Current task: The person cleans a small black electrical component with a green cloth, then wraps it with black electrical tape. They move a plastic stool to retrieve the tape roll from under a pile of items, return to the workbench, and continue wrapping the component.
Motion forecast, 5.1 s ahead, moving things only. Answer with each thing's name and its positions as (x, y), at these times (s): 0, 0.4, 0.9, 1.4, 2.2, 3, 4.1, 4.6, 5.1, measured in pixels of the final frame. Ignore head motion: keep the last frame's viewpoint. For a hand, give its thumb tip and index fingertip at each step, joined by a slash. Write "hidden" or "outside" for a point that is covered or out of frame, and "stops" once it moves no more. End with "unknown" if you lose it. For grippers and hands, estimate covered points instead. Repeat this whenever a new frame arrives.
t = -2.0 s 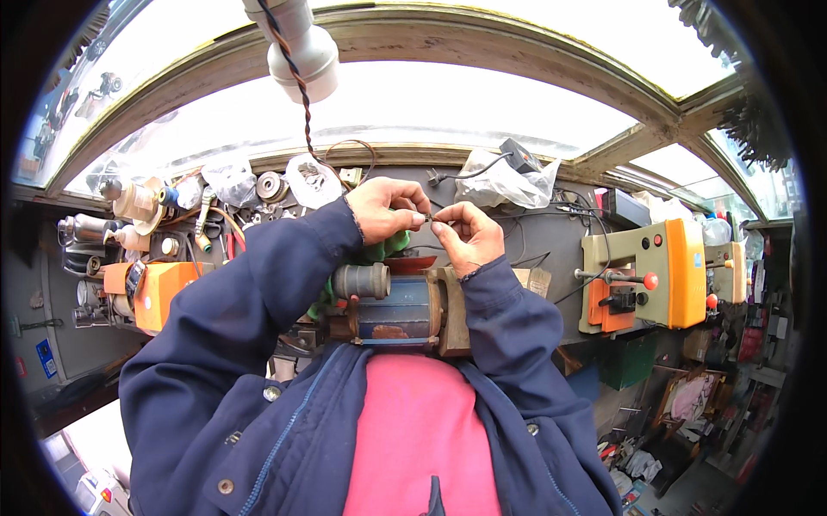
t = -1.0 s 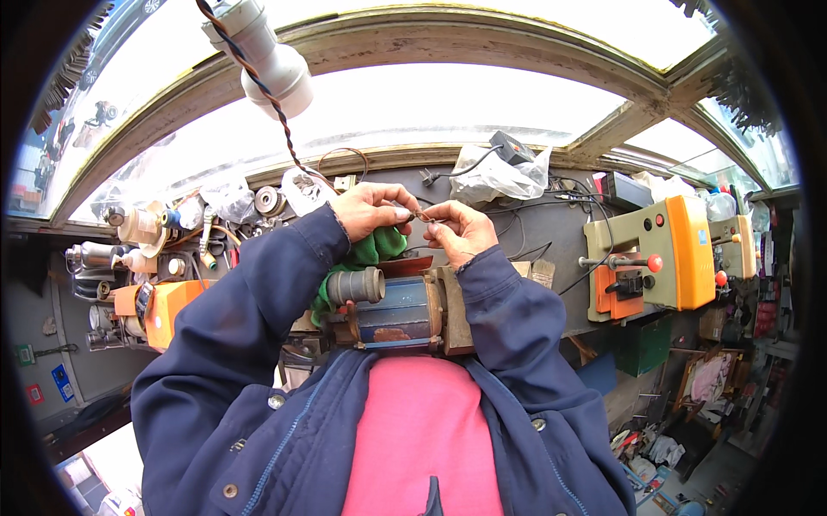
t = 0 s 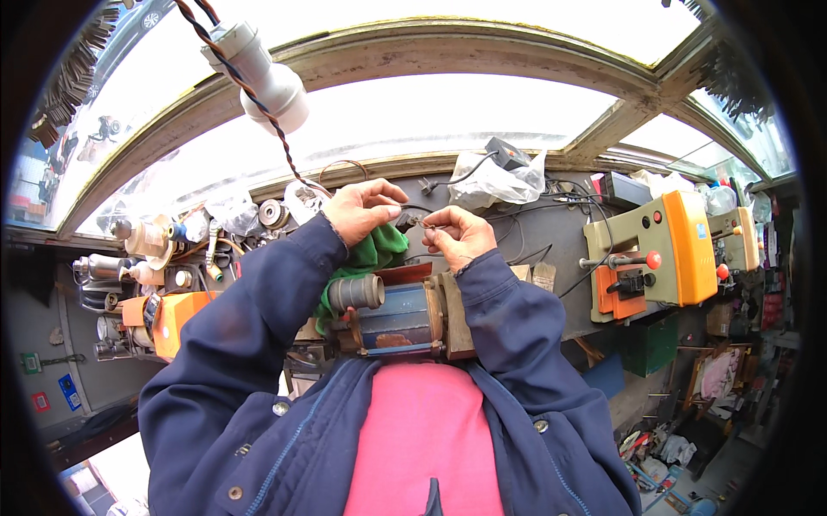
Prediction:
green cloth: (371, 253) (364, 252) (410, 232) (412, 230) (405, 240) (389, 228) (399, 240) (400, 240) (392, 224)
left hand: (397, 214)/(404, 202) (383, 216)/(392, 195) (402, 238)/(443, 193) (399, 227)/(447, 179) (405, 224)/(424, 165) (396, 209)/(399, 150) (403, 225)/(428, 176) (406, 226)/(431, 182) (394, 199)/(403, 163)

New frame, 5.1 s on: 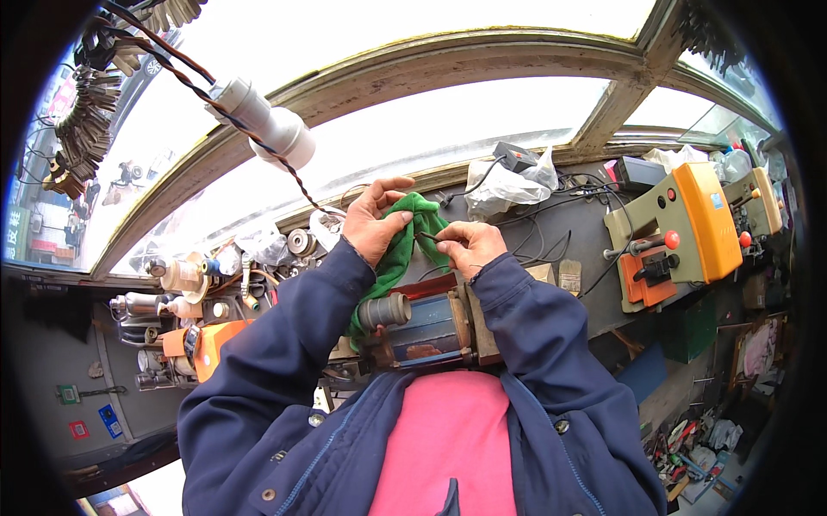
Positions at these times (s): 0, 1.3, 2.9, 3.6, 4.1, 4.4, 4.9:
small black electrical component with cord: (425, 235) hidden (403, 227) (433, 228) (413, 232) (417, 228) (423, 236)
green cloth: (404, 240) (418, 251) (382, 239) (381, 256) (370, 257) (368, 268) (346, 313)
left hand: (410, 216)/(414, 181) (430, 237)/(439, 218) (373, 200)/(374, 185) (411, 230)/(411, 200) (389, 205)/(389, 201) (401, 227)/(409, 214) (415, 238)/(420, 230)
right hand: (444, 243)/(440, 239) (446, 239)/(454, 238) (451, 238)/(445, 226) (455, 239)/(448, 231) (457, 238)/(453, 233) stops

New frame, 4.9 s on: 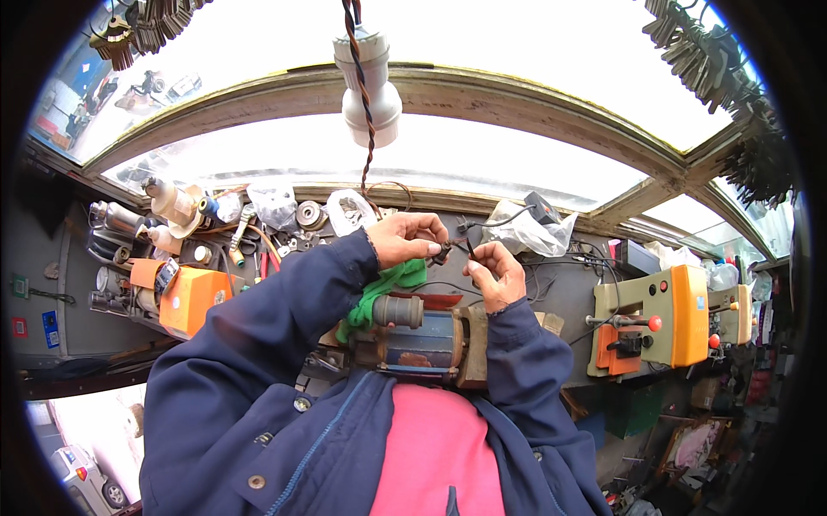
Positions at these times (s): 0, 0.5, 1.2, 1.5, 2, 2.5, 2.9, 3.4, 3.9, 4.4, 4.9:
small black electrical component with cord: (443, 252) (450, 257) (449, 256) (451, 259) (449, 260) (456, 265) (456, 266) (453, 273) stops
left hand: (438, 252)/(444, 245) (443, 266)/(449, 252) (448, 264)/(451, 259) (450, 259)/(452, 260) (448, 249)/(451, 261) (452, 259)/(456, 262) (452, 259)/(453, 261) (452, 265)/(448, 273) (447, 264)/(437, 275) (449, 263)/(440, 267) (451, 263)/(445, 268)
right hand: (471, 264)/(472, 259) (463, 266)/(460, 263) (462, 264)/(462, 259) (461, 264)/(462, 258) (463, 266)/(461, 259) (466, 266)/(460, 267) (461, 267)/(458, 267) (456, 272)/(458, 274) (453, 277)/(454, 272) stops

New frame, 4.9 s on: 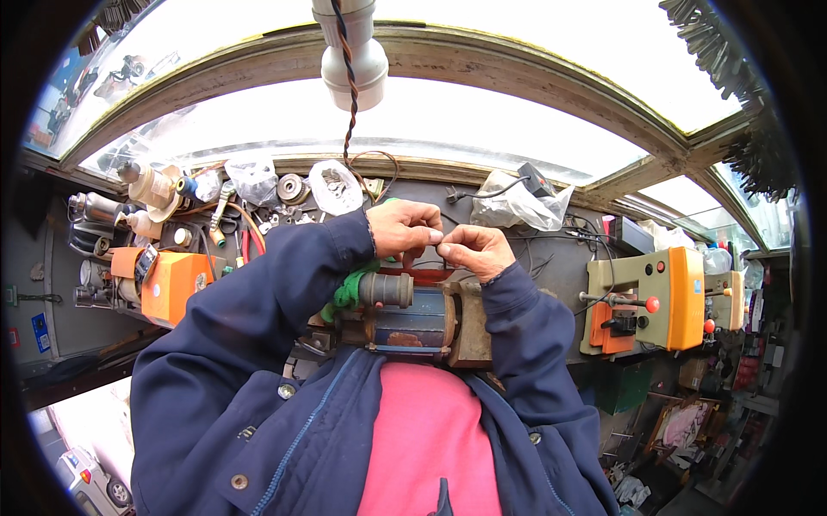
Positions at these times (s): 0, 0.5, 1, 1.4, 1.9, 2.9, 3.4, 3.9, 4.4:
small black electrical component with cord: (438, 246) (436, 239) (436, 239) (437, 245) (430, 240) (423, 229) (417, 213) (395, 230) (385, 275)
left hand: (442, 236)/(435, 242) (437, 222)/(427, 236) (438, 229)/(431, 237) (438, 236)/(435, 240) (433, 234)/(433, 235) (423, 215)/(426, 212) (308, 233)/(326, 205) (333, 386)/(344, 391) (416, 415)/(413, 425)
right hand: (442, 247)/(442, 249) (448, 237)/(443, 240) (438, 247)/(439, 248) (434, 253)/(439, 250) (430, 246)/(438, 245) (434, 249)/(430, 240) (440, 235)/(439, 231) (471, 239)/(469, 229) (449, 434)/(435, 419)

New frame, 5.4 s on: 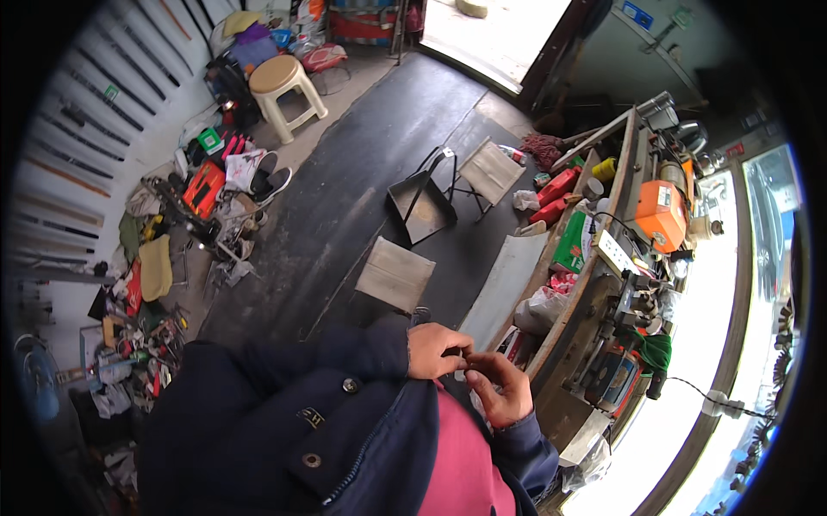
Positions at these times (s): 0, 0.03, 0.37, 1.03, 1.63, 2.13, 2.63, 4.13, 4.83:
left hand: (464, 367)/(465, 360) (459, 366)/(460, 359) (403, 385)/(406, 377) (303, 322)/(309, 325) (225, 188)/(229, 187) (249, 116)/(252, 117) (266, 83)/(267, 85) (261, 100)/(255, 112) (261, 109)/(252, 117)
right hand: (471, 374)/(472, 361) (466, 374)/(467, 360) (421, 380)/(420, 367) (322, 330)/(327, 317) (240, 209)/(247, 202) (273, 115)/(276, 115) (306, 54)/(308, 55) (295, 73)/(305, 80) (275, 80)/(274, 80)

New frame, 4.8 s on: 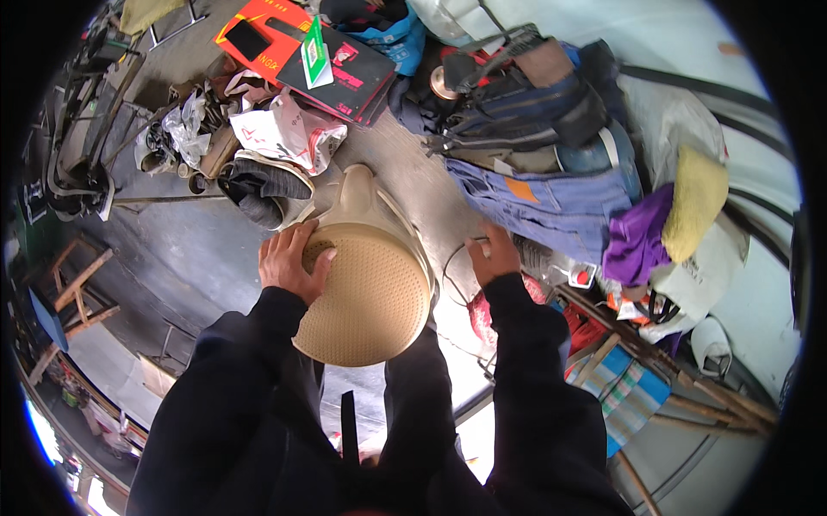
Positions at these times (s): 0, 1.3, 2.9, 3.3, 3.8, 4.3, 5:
beige plastic stool: (360, 284) (364, 258) stops
black electrical tape roll: hidden hidden hidden (467, 223) (465, 222) (469, 233) (451, 231)
small blue box of supplies: hidden (471, 182) (458, 198) stops
right hand: (465, 242)/(477, 227) (477, 192)/(468, 195) (455, 228)/(460, 224) (453, 227)/(457, 224) (474, 216)/(460, 215) (476, 221)/(461, 222) (459, 220)/(450, 212)

